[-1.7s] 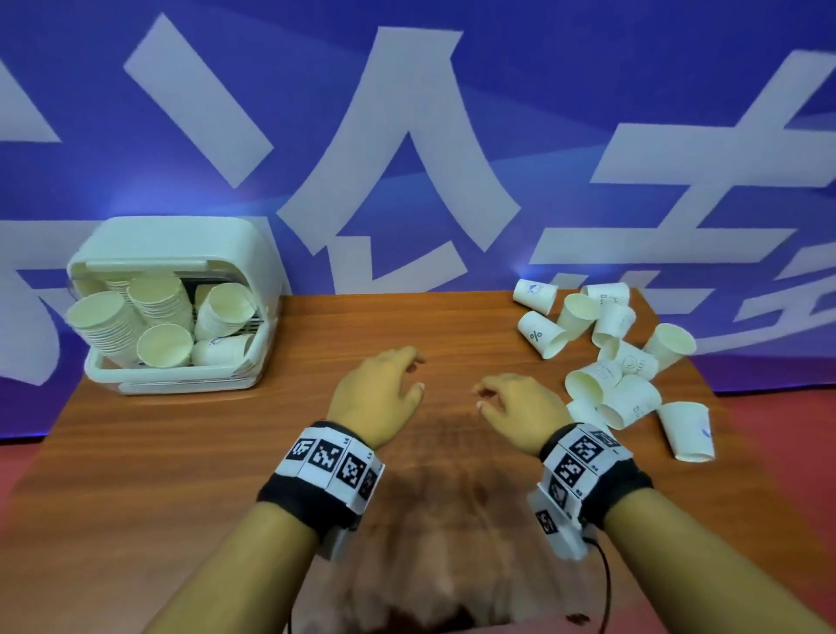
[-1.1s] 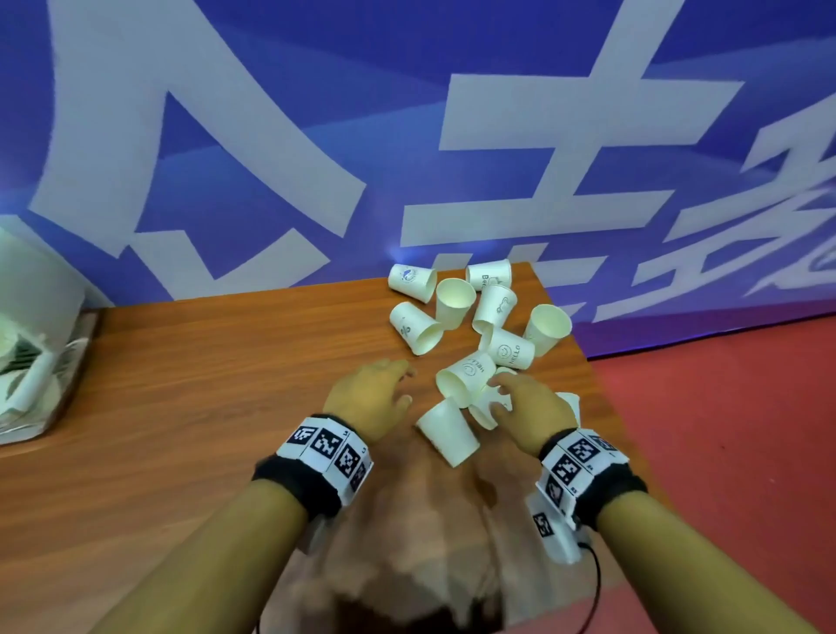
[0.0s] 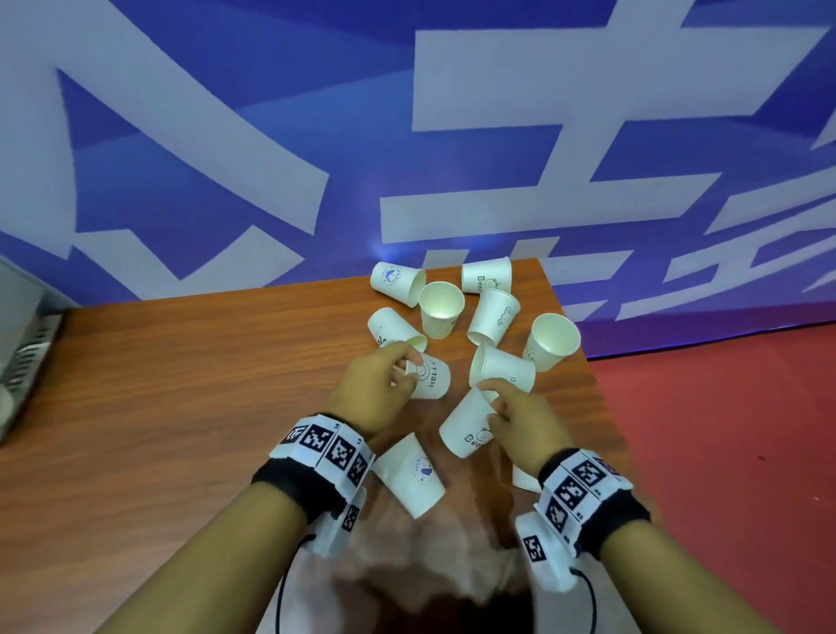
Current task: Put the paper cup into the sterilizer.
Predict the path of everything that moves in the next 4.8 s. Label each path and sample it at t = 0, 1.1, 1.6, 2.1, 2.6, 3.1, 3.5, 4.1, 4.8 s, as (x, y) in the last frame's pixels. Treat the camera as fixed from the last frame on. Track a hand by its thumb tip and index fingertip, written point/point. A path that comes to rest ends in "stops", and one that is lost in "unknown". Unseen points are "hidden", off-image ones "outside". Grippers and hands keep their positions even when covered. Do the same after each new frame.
white paper cup with HELLO smiley: (427, 376) outside outside outside outside outside hidden hidden hidden
white paper cup with bear print: (469, 422) (146, 420) outside outside outside outside outside outside outside
left hand: (414, 375)/(422, 365) outside outside outside outside outside outside outside outside
right hand: (494, 416)/(478, 383) (125, 422)/(115, 395) outside outside outside outside outside outside outside

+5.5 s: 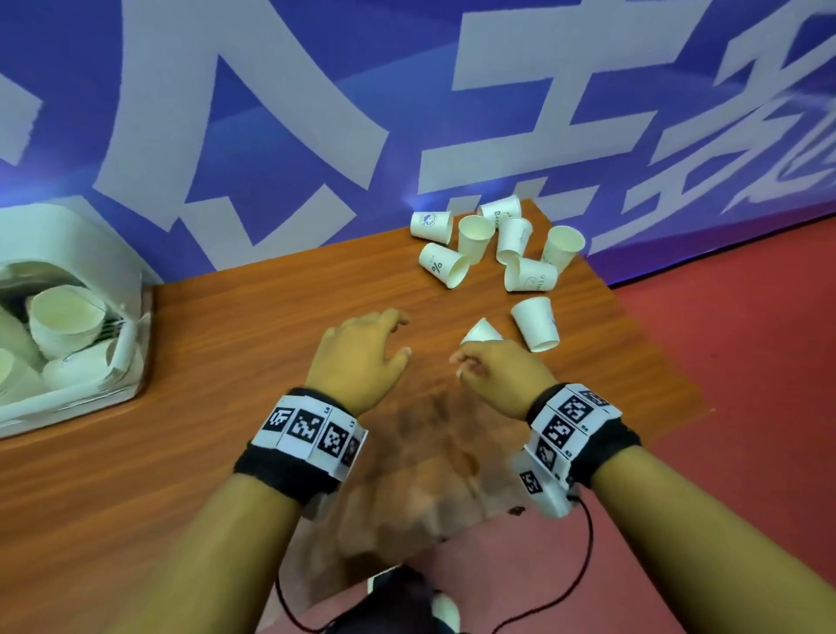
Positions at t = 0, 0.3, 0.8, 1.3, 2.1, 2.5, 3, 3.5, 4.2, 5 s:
white paper cup with blue logo: (482, 333) (482, 333) (493, 344) (498, 343) (340, 302) (252, 328) (108, 336) outside outside outside
white paper cup with blue logo: (536, 323) (536, 323) (530, 328) (526, 332) (414, 311) (339, 329) (234, 327) (67, 355) (56, 358) (54, 363)
left hand: (411, 345)/(410, 316) (459, 326)/(456, 303) (490, 329)/(475, 315) (490, 329)/(481, 321) (330, 284)/(334, 275) (236, 317)/(249, 302) (85, 335)/(101, 319) outside outside outside
right hand: (460, 369)/(449, 364) (509, 348)/(497, 340) (543, 317)/(527, 285) (538, 324)/(525, 288) (418, 309)/(413, 308) (337, 321)/(330, 319) (208, 324)/(204, 327) (9, 350)/(24, 346) outside/(2, 358) outside/(6, 354)

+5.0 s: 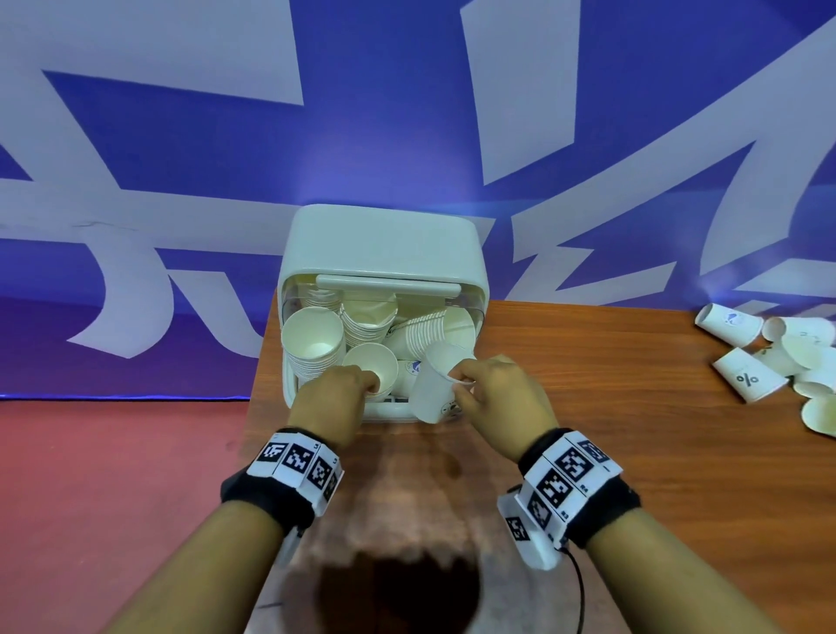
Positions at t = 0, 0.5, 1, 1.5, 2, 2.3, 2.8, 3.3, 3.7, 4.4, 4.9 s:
white paper cup with blue logo: (371, 370) (354, 366) hidden hidden hidden hidden hidden hidden hidden hidden hidden
white paper cup with blue logo: (438, 382) (395, 347) (363, 366) stops
white paper cup with percent sign: (748, 375) (748, 375) (748, 375) (748, 375) (748, 375) (748, 375) (761, 382) (742, 396) (755, 397) (581, 387) (459, 375)
white paper cup with HELLO smiley: (820, 416) (820, 416) (820, 416) (820, 416) (820, 416) (820, 416) (808, 414) (797, 436) (795, 420) (631, 396) (551, 380)
left hand: (356, 391)/(376, 384) (369, 357)/(357, 297) (369, 361)/(356, 301) (583, 422)/(581, 401) (773, 432)/(762, 411) (795, 415)/(802, 389) (767, 391)/(799, 367) (758, 410)/(772, 379) (780, 429)/(769, 365) (614, 418)/(579, 349) (486, 407)/(445, 332)
right hand: (459, 383)/(453, 381) (406, 366)/(403, 365) (407, 382)/(392, 364) (616, 449)/(596, 439) (798, 458)/(775, 451) outside/(833, 429) outside outside outside (658, 434)/(668, 369) (574, 421)/(578, 349)

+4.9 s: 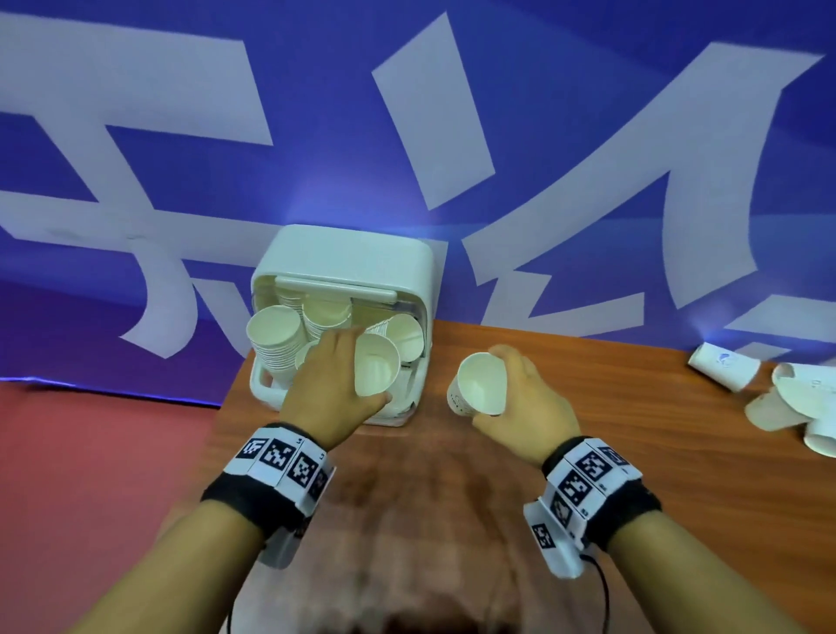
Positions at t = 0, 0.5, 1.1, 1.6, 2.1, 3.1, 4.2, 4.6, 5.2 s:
white paper cup with percent sign: (374, 365) (314, 342) (305, 354) (305, 354) hidden hidden hidden hidden hidden
white paper cup with HELLO smiley: (477, 386) (415, 376) (381, 359) (337, 347) (323, 359) stops
white paper cup with percent sign: (780, 405) (780, 405) (780, 405) (780, 405) (780, 405) (780, 405) (793, 404) (785, 436) (726, 408)
white paper cup with bear print: (823, 433) (823, 433) (823, 433) (823, 433) (823, 433) (823, 433) (817, 422) (804, 472) (754, 456)
left hand: (390, 393)/(362, 324) (328, 366)/(309, 302) (333, 386)/(324, 315) (313, 374)/(292, 297) (324, 373)/(307, 301) (698, 462)/(688, 419) (819, 422)/(813, 413) (802, 434)/(792, 426) (738, 394)/(731, 386)
right hand: (474, 417)/(488, 352) (388, 396)/(415, 341) (352, 378)/(384, 322) (303, 363)/(339, 317) (339, 377)/(362, 332) (767, 503)/(757, 482) outside outside/(823, 432) (815, 451)/(796, 451)

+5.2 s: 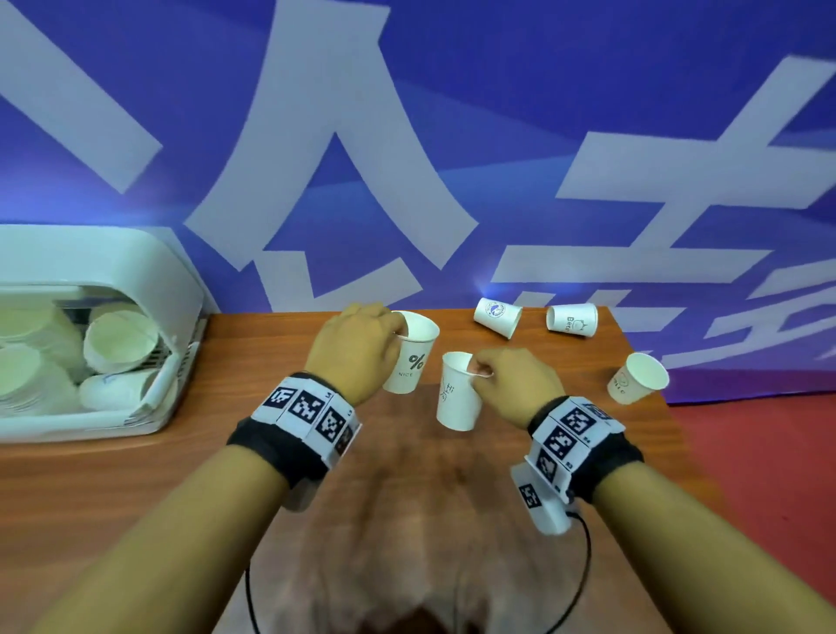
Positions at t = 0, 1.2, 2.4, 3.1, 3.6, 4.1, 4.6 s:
white paper cup with percent sign: (410, 352) outside outside hidden hidden hidden hidden
white paper cup with bear print: (460, 391) (112, 365) outside outside stops
left hand: (397, 336)/(402, 330) outside outside outside (218, 397)/(227, 363) (438, 376)/(439, 363) (584, 349)/(581, 326)
right hand: (480, 376)/(472, 379) (102, 357)/(111, 357) outside outside (283, 430)/(283, 410) (497, 417)/(490, 406) (621, 382)/(615, 365)

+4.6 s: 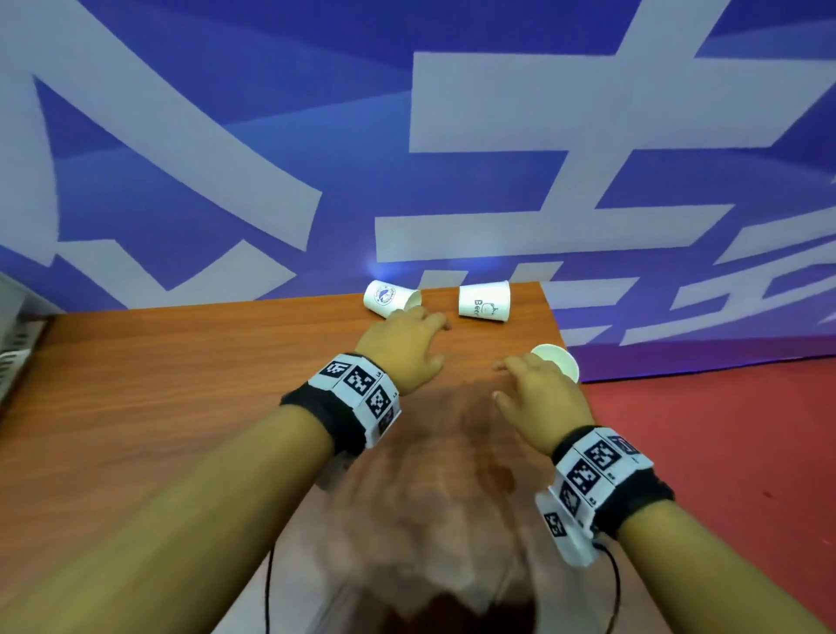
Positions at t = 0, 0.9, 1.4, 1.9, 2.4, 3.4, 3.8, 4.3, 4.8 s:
white paper cup with bear print: (485, 301) (504, 341) (378, 370) outside outside outside outside hidden hidden
white paper cup with HELLO smiley: (555, 363) (547, 366) (459, 389) (135, 420) (0, 398) outside outside outside outside
left hand: (443, 353)/(450, 321) (505, 363)/(505, 316) (375, 402)/(370, 342) outside outside outside outside outside outside
right hand: (495, 391)/(496, 368) (550, 380)/(532, 359) (447, 397)/(429, 366) (48, 454)/(41, 419) outside outside outside outside outside

